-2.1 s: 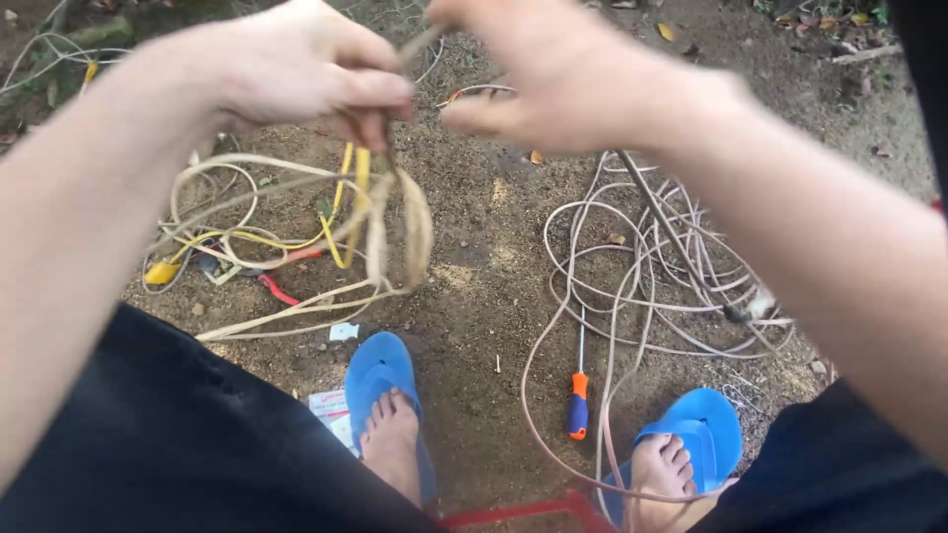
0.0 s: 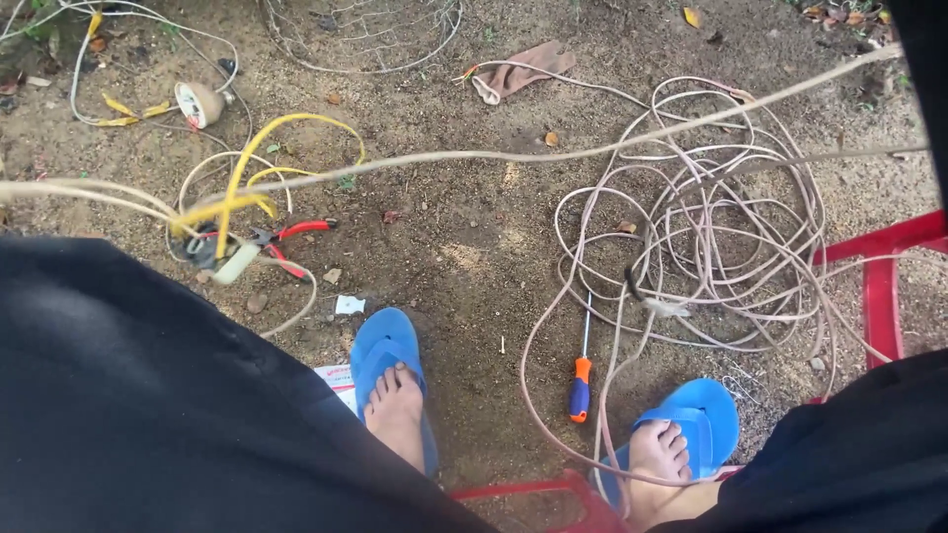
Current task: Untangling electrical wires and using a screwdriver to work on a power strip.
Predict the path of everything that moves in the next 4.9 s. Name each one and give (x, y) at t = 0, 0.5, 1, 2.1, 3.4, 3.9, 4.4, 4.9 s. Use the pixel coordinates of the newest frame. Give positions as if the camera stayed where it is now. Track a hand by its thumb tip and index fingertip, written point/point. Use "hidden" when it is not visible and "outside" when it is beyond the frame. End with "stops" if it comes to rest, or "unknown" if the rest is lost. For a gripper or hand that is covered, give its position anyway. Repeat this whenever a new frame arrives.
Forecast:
white power strip: hidden (358, 296) (358, 296) (358, 296) (358, 296) (358, 296) (358, 296) (387, 290)
gray-beige cable: hidden hidden (629, 123) outside (528, 26) (622, 157) stops

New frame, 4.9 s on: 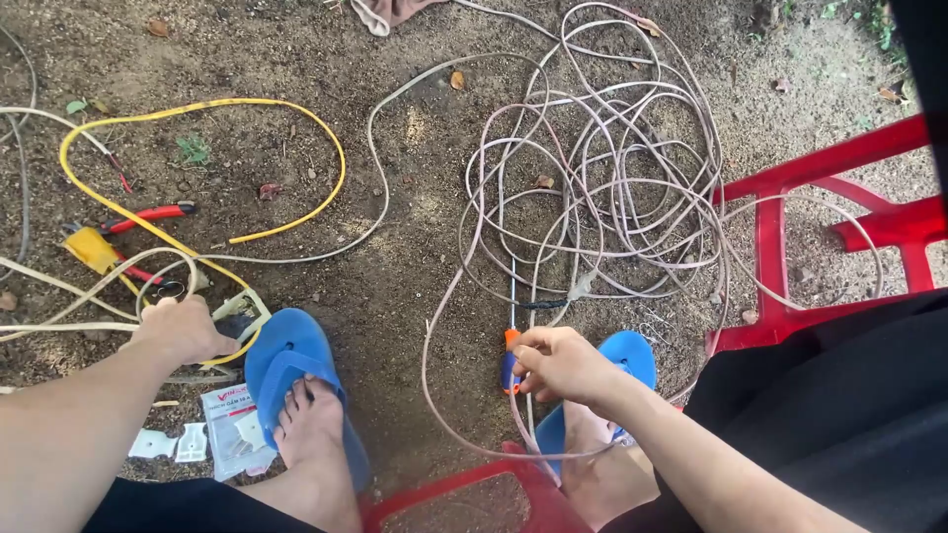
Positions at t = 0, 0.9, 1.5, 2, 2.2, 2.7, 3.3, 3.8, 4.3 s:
white power strip: (240, 315) (402, 137) (472, 249) (452, 282) (452, 283) (449, 272) (441, 308) (426, 303) (439, 306)
strip of black tape: hidden (396, 124) (460, 236) (423, 264) (416, 269) (423, 247) (415, 261) (406, 259) (414, 267)
left hand: (231, 347)/(193, 329) (320, 64)/(410, 66) (417, 192)/(445, 173) (407, 203)/(431, 177) (404, 205)/(426, 173) (400, 214)/(431, 191) (438, 282)/(430, 231) (428, 285)/(416, 227) (424, 303)/(421, 221)
right hand: (519, 351)/(508, 359) (527, 238)/(484, 245) (500, 262)/(499, 208) (477, 275)/(463, 252) (467, 269)/(462, 263) (460, 217)/(469, 206) (459, 269)/(464, 273) (448, 269)/(449, 265) (446, 296)/(449, 289)

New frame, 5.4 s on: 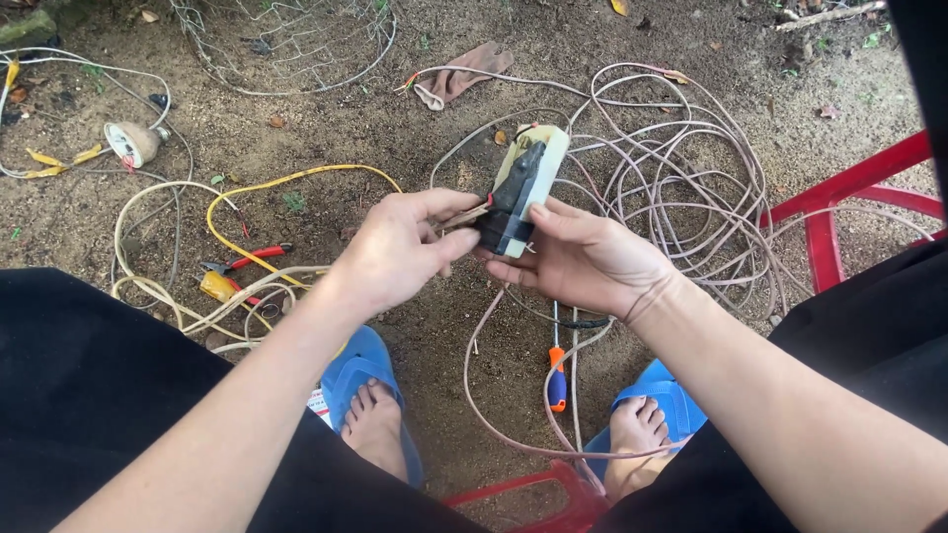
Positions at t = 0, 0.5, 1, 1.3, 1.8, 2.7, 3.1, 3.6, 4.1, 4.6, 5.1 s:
white power strip: (521, 190) (517, 209) (513, 202) (514, 198) (484, 205) (474, 211) (439, 201) (438, 211) (442, 220) (439, 239) (439, 238)
strip of black tape: (507, 227) (498, 245) (496, 238) (497, 233) (481, 249) (480, 247) (462, 235) (488, 227) (493, 232) (488, 248) (480, 270)
left hand: (464, 245)/(478, 208) (465, 244)/(476, 222) (466, 233)/(469, 214) (456, 234)/(470, 212) (457, 234)/(448, 226) (451, 162)/(468, 233) (455, 193)/(432, 215) (475, 217)/(442, 217) (481, 225)/(438, 221) (498, 241)/(445, 230) (491, 246)/(447, 240)
right hand: (529, 202)/(497, 189) (513, 206)/(496, 189) (524, 192)/(498, 190) (524, 191)/(500, 173) (489, 238)/(461, 189) (482, 176)/(463, 221) (470, 221)/(481, 241) (484, 240)/(480, 264) (487, 248)/(495, 261) (476, 268)/(475, 266) (509, 293)/(489, 298)

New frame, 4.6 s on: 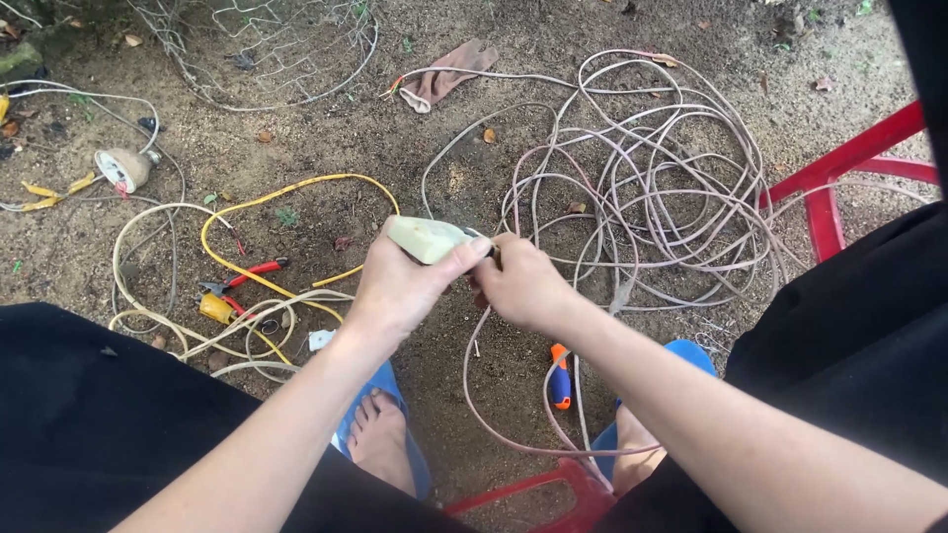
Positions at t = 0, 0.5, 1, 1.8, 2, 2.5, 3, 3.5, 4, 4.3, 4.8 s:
white power strip: (436, 243) (435, 241) (436, 256) (437, 258) (453, 256) (427, 215) (408, 211) (403, 207) (412, 249) (413, 249) (433, 250)
strip of black tape: (487, 249) (479, 271) (477, 279) (488, 268) (508, 226) (518, 247) (526, 312) (493, 343) (520, 258) (523, 276) (477, 266)
left hand: (493, 242)/(442, 233) (487, 248)/(445, 243) (488, 259)/(440, 261) (462, 261)/(435, 257) (475, 275)/(448, 258) (410, 219)/(425, 185) (385, 165)/(400, 192) (377, 169)/(391, 201) (395, 210)/(403, 244) (397, 216)/(405, 247) (380, 233)/(421, 254)
right hand: (476, 269)/(476, 267) (510, 293)/(490, 299) (471, 294)/(473, 317) (520, 263)/(509, 285) (540, 219)/(529, 239) (537, 259)/(522, 284) (536, 333)/(521, 339) (542, 348)/(513, 345) (546, 257)/(544, 289) (572, 279)/(563, 272) (493, 261)/(474, 261)

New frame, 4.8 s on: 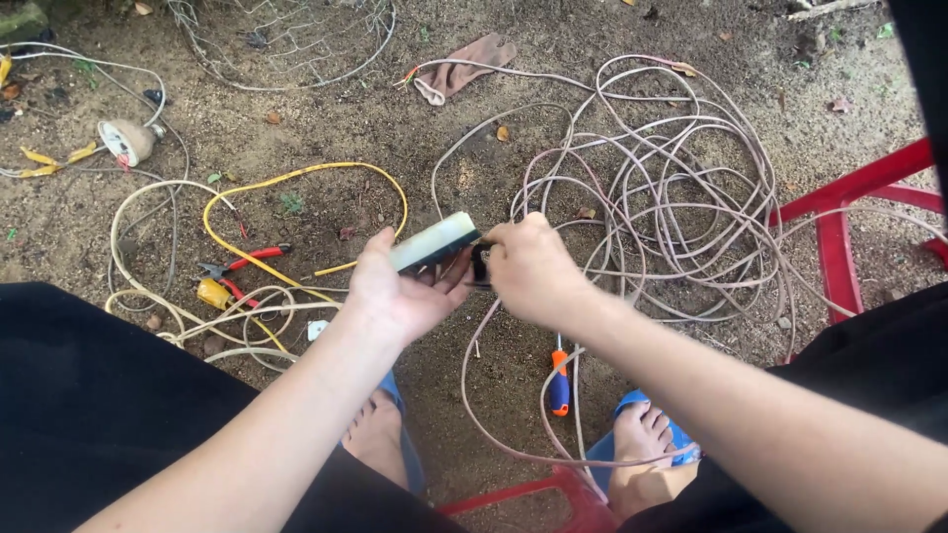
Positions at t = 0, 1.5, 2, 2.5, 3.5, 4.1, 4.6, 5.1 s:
white power strip: (436, 244) (441, 230) (485, 184) (505, 216) (492, 192) (473, 196) (455, 201) (415, 241)
left hand: (382, 225)/(422, 248) (421, 200)/(447, 219) (393, 142)/(483, 179) (458, 246)/(470, 240) (474, 196)/(470, 204) (458, 203)/(456, 209) (442, 198)/(433, 174) (424, 213)/(407, 210)
right hand: (497, 259)/(476, 258) outside (494, 214)/(483, 228) (549, 214)/(504, 244) (544, 196)/(509, 203) (490, 216)/(481, 202) (475, 259)/(496, 175) (458, 276)/(461, 243)

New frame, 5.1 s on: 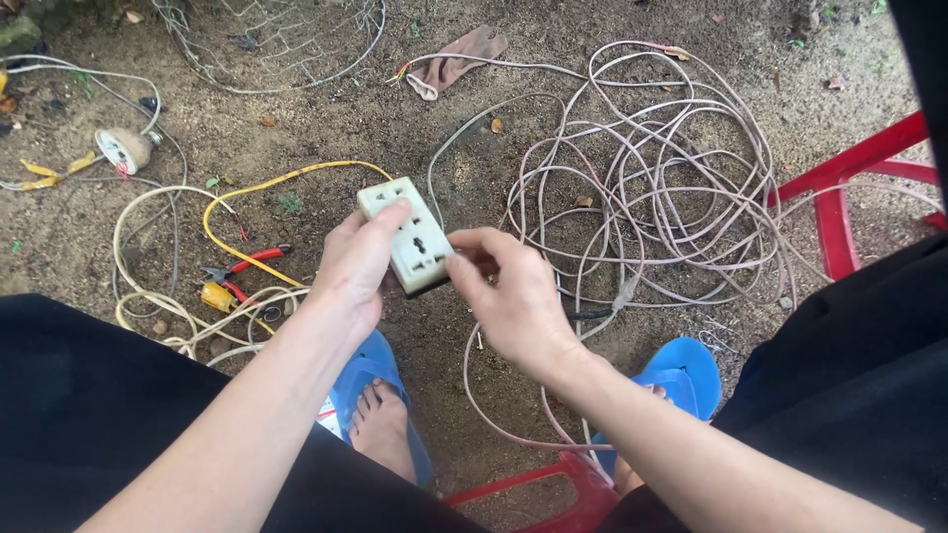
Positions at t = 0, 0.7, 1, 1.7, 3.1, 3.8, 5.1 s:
white power strip: (407, 235) (399, 262) (406, 266) (402, 280) (398, 259) (385, 259) (398, 276)
orange and blue screwdriver: (553, 353) (553, 353) (553, 353) (482, 287) (628, 352) (548, 354) (534, 340)
left hand: (415, 207)/(399, 205) (418, 239)/(390, 235) (425, 247)/(401, 238) (402, 271)/(401, 259) (345, 206)/(391, 226) (323, 197)/(410, 215) (363, 224)/(424, 243)
right hand: (450, 270)/(454, 236) (556, 373)/(559, 380) (566, 383)/(560, 364) (523, 385)/(531, 356) (622, 345)/(614, 343) (552, 350)/(528, 367) (564, 302)/(502, 324)

